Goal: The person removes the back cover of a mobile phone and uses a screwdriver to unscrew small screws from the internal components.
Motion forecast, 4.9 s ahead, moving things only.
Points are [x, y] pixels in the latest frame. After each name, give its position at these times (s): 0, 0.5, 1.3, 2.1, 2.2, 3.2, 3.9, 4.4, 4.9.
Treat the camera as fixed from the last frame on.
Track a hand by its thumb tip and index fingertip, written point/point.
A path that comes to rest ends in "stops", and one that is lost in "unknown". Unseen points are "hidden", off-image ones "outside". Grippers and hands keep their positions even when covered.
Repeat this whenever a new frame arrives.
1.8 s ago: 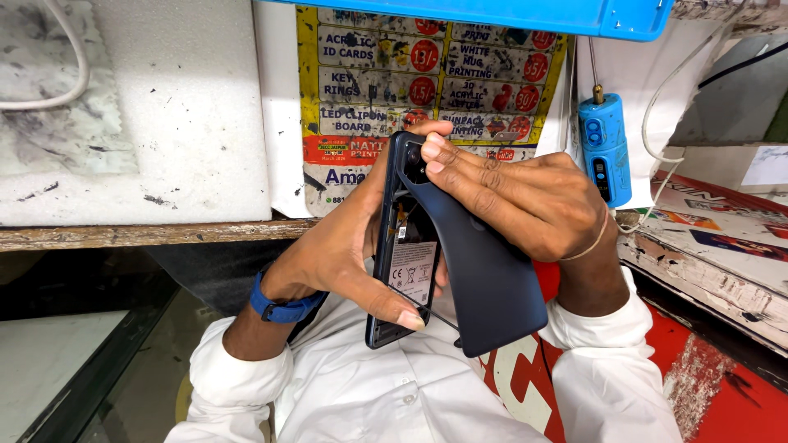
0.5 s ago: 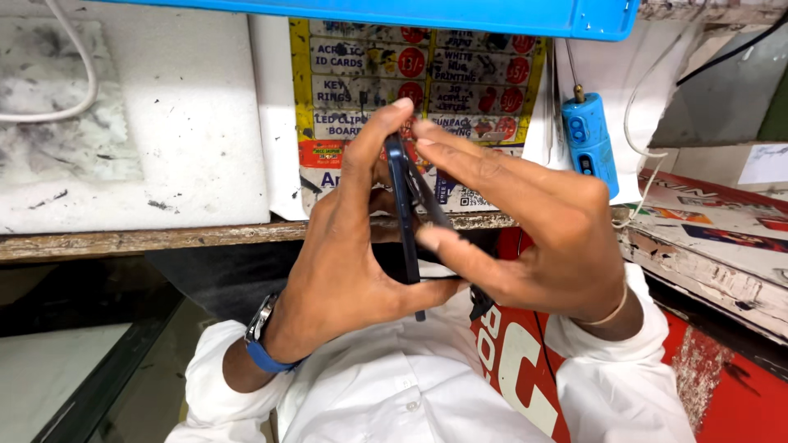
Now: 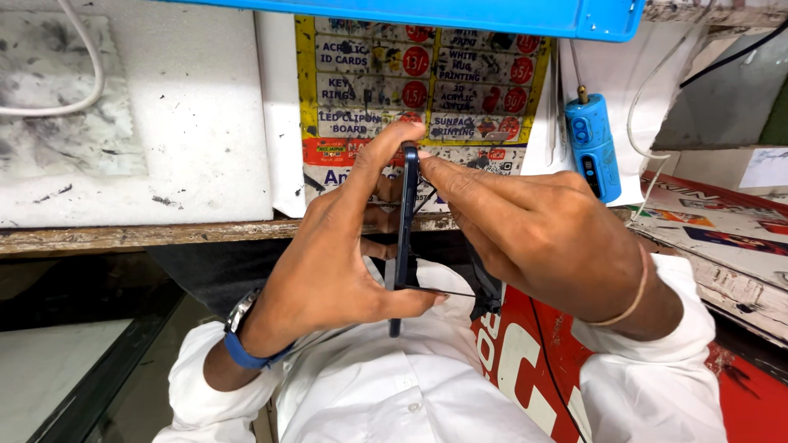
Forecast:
dark blue smartphone: [403, 237] [409, 237] [406, 237] [407, 238] [407, 238] [393, 182] [413, 195] [420, 195] [437, 198]
dark phone back cover: [465, 240] [453, 248] [456, 241] [447, 246] [448, 246] [439, 158] [443, 175] [450, 175] [460, 182]
left hand: [439, 297]/[416, 114] [452, 296]/[409, 114] [446, 297]/[408, 120] [445, 300]/[412, 128] [446, 303]/[412, 131] [430, 230]/[359, 87] [447, 242]/[392, 107] [445, 249]/[403, 110] [455, 248]/[423, 112]
right hand: [456, 208]/[431, 161] [434, 191]/[433, 137] [445, 189]/[432, 147] [439, 186]/[435, 152] [441, 185]/[436, 152] [411, 216]/[411, 161] [441, 212]/[441, 179] [445, 236]/[443, 244] [470, 252]/[461, 228]

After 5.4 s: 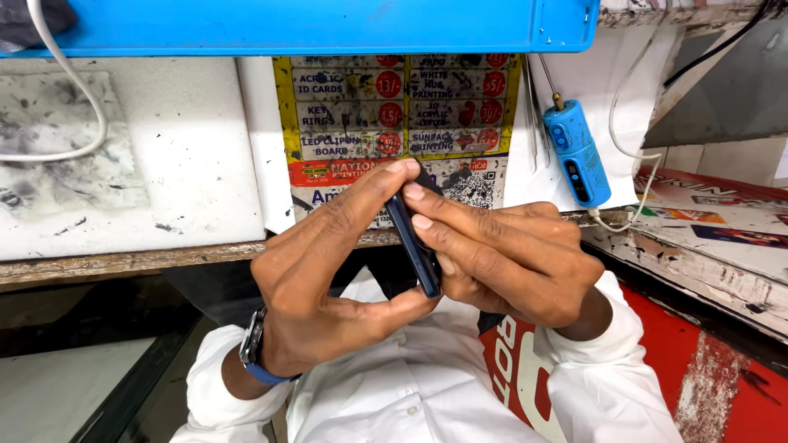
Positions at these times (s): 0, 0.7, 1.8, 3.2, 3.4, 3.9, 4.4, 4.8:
dark blue smartphone: [416, 239] [410, 240] [421, 247] [423, 253] [406, 236] [387, 228] [376, 187] [374, 185]
dark phone back cover: [436, 221] [432, 217] [438, 235] [465, 253] [476, 231] [436, 240] [428, 225] [420, 206]
left hand: [437, 269]/[394, 162] [429, 275]/[384, 166] [440, 276]/[403, 180] [440, 280]/[401, 185] [436, 279]/[380, 179] [420, 263]/[352, 156] [405, 230]/[341, 114] [404, 235]/[339, 102]
right hand: [425, 239]/[420, 208] [433, 258]/[432, 240] [445, 240]/[440, 206] [453, 233]/[453, 201] [480, 214]/[486, 192] [449, 275]/[471, 216] [426, 265]/[415, 130] [412, 256]/[397, 123]

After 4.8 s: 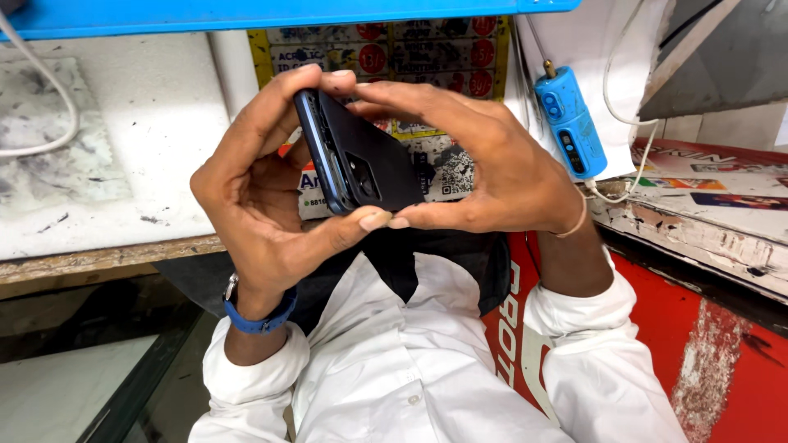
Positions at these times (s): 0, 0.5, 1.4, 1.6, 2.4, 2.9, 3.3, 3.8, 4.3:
dark blue smartphone: [345, 153] [339, 142] [331, 140] [339, 140] [309, 145] outside outside [238, 269] [381, 145]
dark phone back cover: [377, 158] [417, 154] [423, 158] [422, 156] [659, 70] [711, 142] [224, 140] [155, 131] [155, 131]
left hand: [378, 203]/[304, 68] [368, 178]/[291, 63] [325, 140]/[250, 59] [363, 155]/[273, 69] [264, 174]/[191, 90] outside outside [177, 357]/[117, 216] [345, 202]/[294, 100]
right hand: [391, 228]/[363, 86] [439, 208]/[430, 82] [444, 212]/[467, 118] [449, 198]/[437, 111] [728, 92]/[715, 85] outside [224, 127]/[234, 132] [297, 298]/[268, 192] [415, 189]/[411, 104]

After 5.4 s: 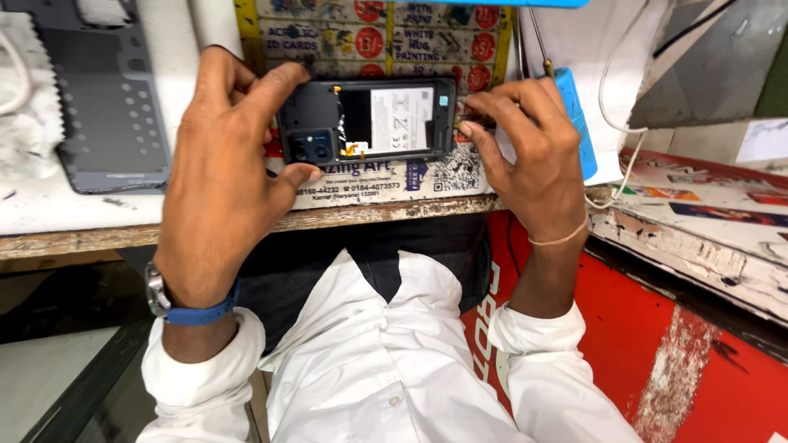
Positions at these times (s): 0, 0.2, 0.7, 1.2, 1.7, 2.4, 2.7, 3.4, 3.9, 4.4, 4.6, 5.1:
blue and black screwdriver: hidden hidden hidden hidden hidden hidden hidden outside hidden outside [392, 174] [427, 177]
left hand: [324, 176]/[298, 70] [324, 176]/[301, 72] [304, 185]/[265, 84] [162, 165]/[190, 180] [118, 178]/[135, 171] [99, 173]/[100, 186] [128, 166]/[144, 164] outside outside [19, 180]/outside [346, 226]/[344, 200] [390, 222]/[396, 200]
right hand: [464, 127]/[477, 106] [465, 126]/[477, 112] [508, 119]/[513, 119] [500, 122]/[501, 126] [505, 119]/[502, 118] [571, 122]/[561, 125] [548, 113]/[553, 115] [506, 118]/[510, 112] [504, 113]/[508, 115] [507, 111]/[509, 100] [420, 181]/[447, 104] [414, 198]/[480, 129]

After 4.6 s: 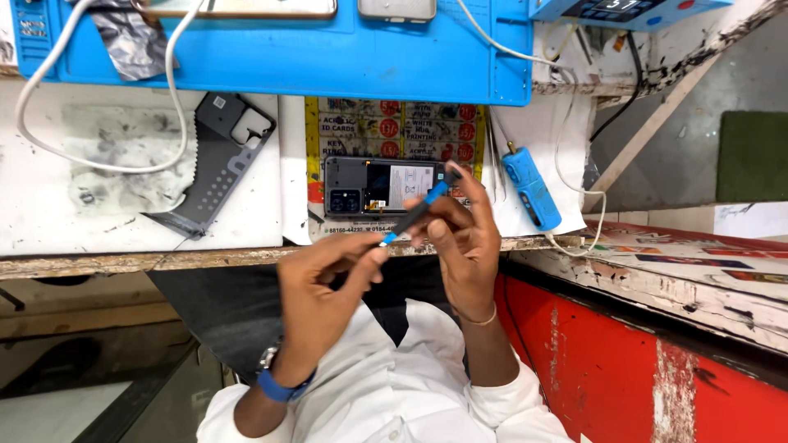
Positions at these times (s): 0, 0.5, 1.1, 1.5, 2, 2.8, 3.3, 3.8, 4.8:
blue and black screwdriver: [416, 212] [437, 221] [400, 206] [396, 203] [392, 200] [394, 189] [479, 187] [423, 154] [386, 172]
left hand: [380, 251]/[380, 233] [408, 257]/[412, 242] [368, 250]/[371, 230] [366, 246]/[368, 227] [363, 246]/[362, 227] [367, 235]/[367, 214] [365, 232]/[345, 173] [353, 231]/[343, 174] [353, 234]/[339, 182]
right hand: [434, 220]/[451, 173] [427, 237]/[473, 189] [561, 34]/[576, 13] [544, 39]/[554, 57] [547, 24]/[559, 30] [495, 126]/[504, 115] [458, 199]/[486, 163] [411, 165]/[458, 145] [377, 189]/[415, 168]

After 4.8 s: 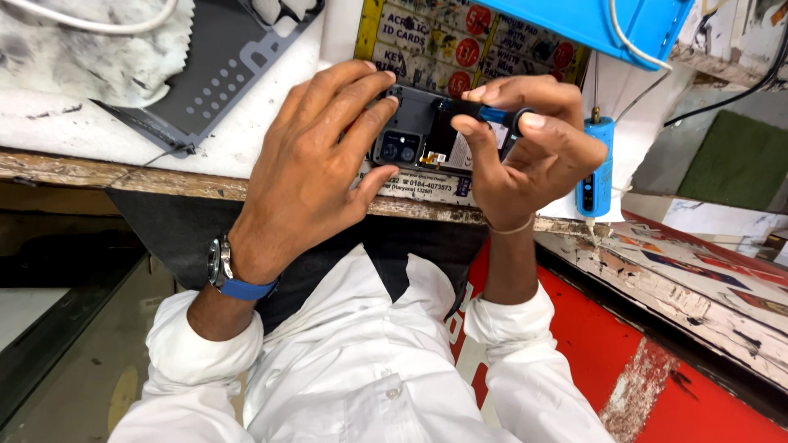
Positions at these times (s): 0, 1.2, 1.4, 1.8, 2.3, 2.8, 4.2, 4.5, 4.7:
blue and black screwdriver: [480, 112] [495, 95] [492, 93] [489, 109] [498, 109] [540, 83] hidden hidden hidden
left hand: [390, 177]/[391, 106] [394, 183]/[403, 109] [401, 184]/[406, 115] [401, 181]/[404, 116] [399, 180]/[402, 115] [398, 178]/[404, 113] [403, 178]/[408, 112] [402, 177]/[407, 111] [396, 178]/[408, 104]
right hand: [449, 130]/[526, 116] [471, 118]/[540, 91] [477, 109]/[538, 92] [460, 119]/[535, 101] [464, 112]/[550, 103] [508, 94]/[635, 79] outside outside [749, 9]/outside

